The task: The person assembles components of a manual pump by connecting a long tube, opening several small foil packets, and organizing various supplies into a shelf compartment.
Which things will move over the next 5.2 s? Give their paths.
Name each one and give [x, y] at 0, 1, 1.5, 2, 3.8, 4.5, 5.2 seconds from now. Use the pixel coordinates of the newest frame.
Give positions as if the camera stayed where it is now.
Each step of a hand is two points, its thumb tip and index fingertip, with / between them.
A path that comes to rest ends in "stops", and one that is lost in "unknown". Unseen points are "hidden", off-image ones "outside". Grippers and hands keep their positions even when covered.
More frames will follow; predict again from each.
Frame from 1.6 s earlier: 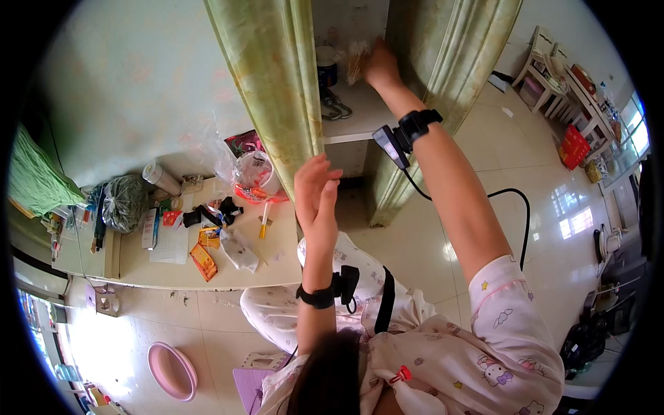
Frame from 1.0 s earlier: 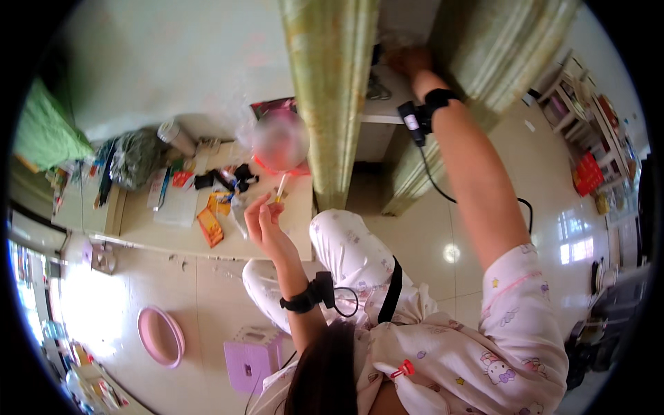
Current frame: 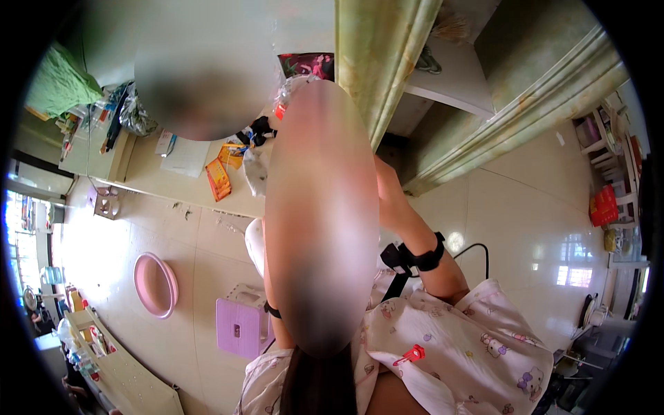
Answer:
small brush with white handle: [325, 156] [369, 171] [467, 56] [451, 61] [472, 69] stops
long black cord: [261, 128] [261, 128] [261, 128] [261, 128] [261, 128] [267, 135] [277, 145]
left hand: [307, 210]/[304, 199] [279, 189]/[299, 190] [289, 191]/[303, 207] [476, 101]/[485, 92] [243, 222]/[246, 210] [234, 252]/[236, 245] [259, 227]/[265, 218]
right hand: [345, 176]/[343, 157] [402, 192]/[402, 170] [477, 82]/[477, 78] [453, 88]/[451, 84] [367, 188]/[362, 169] [277, 149]/[281, 146] [283, 142]/[287, 139]

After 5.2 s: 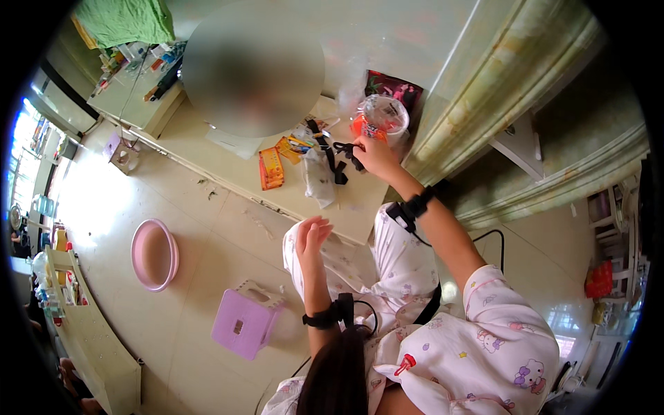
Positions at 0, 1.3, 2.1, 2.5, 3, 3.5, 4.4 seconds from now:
long black cord: [350, 153] [477, 227] [457, 221] [426, 213] [427, 229] [431, 216] [429, 199]
left hand: [314, 225]/[321, 218] [371, 216]/[381, 207] [359, 203]/[355, 219] [385, 210]/[392, 222] [404, 225]/[402, 239] [374, 212]/[365, 230] [402, 207]/[400, 215]
right hand: [354, 151]/[356, 149] [545, 229]/[547, 221] [500, 225]/[497, 217] [419, 218]/[410, 209] [415, 231]/[406, 220] [425, 227]/[430, 225] [422, 205]/[418, 194]

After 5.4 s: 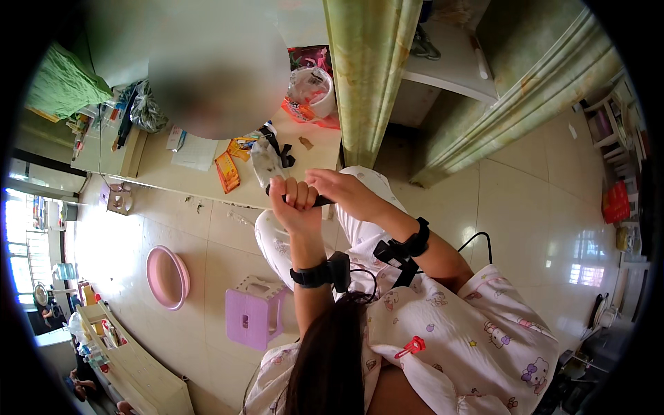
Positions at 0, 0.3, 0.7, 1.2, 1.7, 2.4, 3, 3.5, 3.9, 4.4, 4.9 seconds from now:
long black cord: [314, 199] [289, 198] [231, 241] [230, 242] [215, 201] [275, 169] [285, 162] [292, 164] [261, 171] [282, 154] [481, 46]
flat black strap: [275, 143] [275, 143] [275, 143] [258, 116] [236, 68] [303, 157] [315, 160] [316, 157] [297, 178] [337, 170] [518, 159]
left hand: [269, 178]/[282, 188] [268, 187]/[280, 175] [231, 230]/[245, 236] [233, 232]/[245, 246] [228, 189]/[236, 180] [290, 171]/[316, 147] [298, 159]/[321, 145] [315, 171]/[326, 160] [276, 174]/[278, 151] [325, 167]/[328, 143] [470, 67]/[462, 58]
right hand: [318, 190]/[311, 184] [307, 207]/[308, 203] [278, 168]/[285, 162] [248, 103]/[252, 97] [213, 56]/[208, 58] [262, 110]/[268, 111] [289, 110]/[293, 113] [311, 108]/[307, 96] [332, 194]/[327, 191] [351, 184]/[351, 162] [521, 169]/[510, 160]

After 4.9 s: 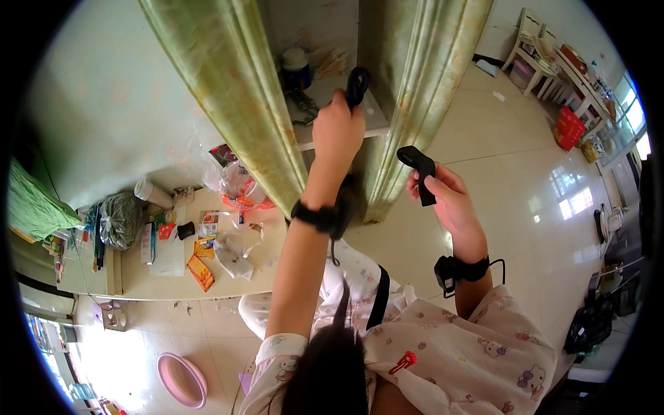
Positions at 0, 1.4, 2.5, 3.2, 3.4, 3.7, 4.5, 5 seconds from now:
clear bag of cotton swabs: [332, 62] hidden [296, 152] [300, 155] [306, 156] [312, 130] [331, 61] [323, 64]
long black cord: [356, 87] [338, 44] [284, 209] [282, 209] [286, 207] [290, 168] [249, 195] [260, 204]
flat black strap: [420, 170] [379, 85] [372, 89] [357, 86] [359, 87] [357, 81] stops
left hand: [353, 112]/[345, 106] [332, 66]/[326, 51] [294, 212]/[277, 185] [298, 208]/[283, 185] [304, 206]/[290, 181] [300, 175]/[293, 153] [268, 184]/[259, 178] [281, 197]/[274, 190]
right hand: [425, 178]/[413, 175] [385, 89]/[378, 66] [363, 78]/[360, 77] [359, 70]/[354, 68] [353, 78]/[349, 74] [331, 49]/[321, 48] [327, 55]/[335, 50] [331, 53]/[344, 46]

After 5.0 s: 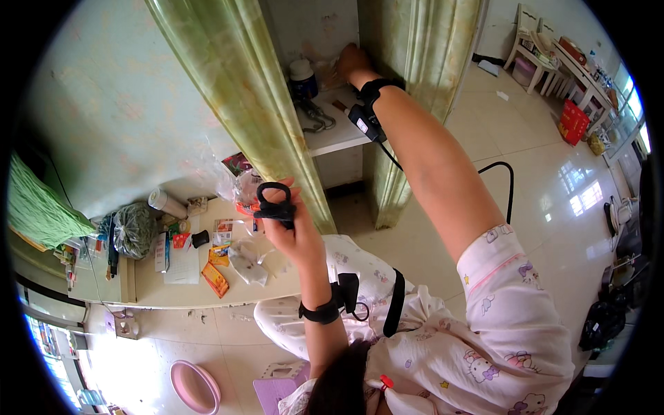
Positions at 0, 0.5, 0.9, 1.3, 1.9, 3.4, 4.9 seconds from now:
long black cord: [275, 206] [308, 176] [345, 128] [348, 68] [360, 86] [364, 83] [364, 83]
left hand: [295, 199]/[288, 192] [324, 171]/[330, 176] [377, 143]/[361, 133] [356, 103]/[349, 86] [368, 114]/[362, 97] [283, 251]/[289, 246] [267, 278]/[273, 273]
right hand: [337, 62]/[349, 55] [331, 46]/[333, 35] [353, 143]/[364, 131] [345, 35]/[348, 33] [353, 60]/[355, 61] [366, 171]/[365, 162] [344, 131]/[343, 119]

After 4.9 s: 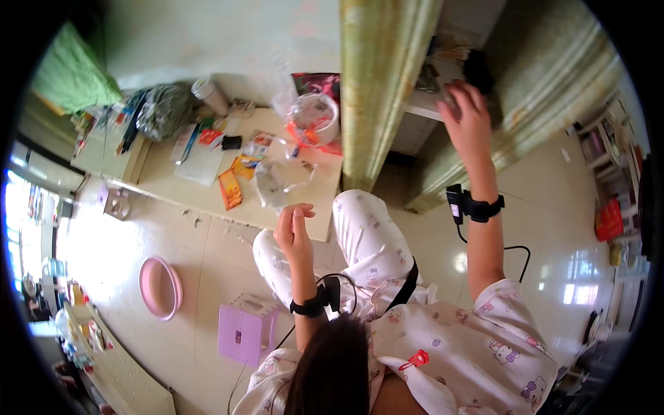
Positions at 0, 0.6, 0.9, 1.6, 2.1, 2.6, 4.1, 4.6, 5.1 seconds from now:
orange foil packets: [229, 189] [228, 179] [232, 181] [237, 193] [241, 188] [247, 188] [242, 196] [238, 209] [240, 208]
crumpled whitish plastic bag: [271, 186] [271, 186] [271, 186] [271, 186] [271, 186] [266, 184] [302, 196] [302, 196] hidden
small dark striped packet: hidden hidden hidden hidden hidden hidden [253, 156] [260, 164] [245, 200]
left hand: [294, 211]/[302, 208] [239, 188]/[219, 184] [242, 193]/[227, 188] [248, 200]/[232, 200] [248, 198]/[230, 193] [252, 199]/[237, 197] [251, 201]/[233, 195] [235, 203]/[237, 191] [239, 199]/[242, 188]
right hand: [445, 104]/[450, 92] [387, 226]/[387, 223] [372, 229]/[372, 227] [332, 241]/[332, 239] [345, 242]/[344, 239] [274, 201]/[270, 173] [257, 163]/[255, 152] [254, 164]/[253, 152] [239, 183]/[237, 172]

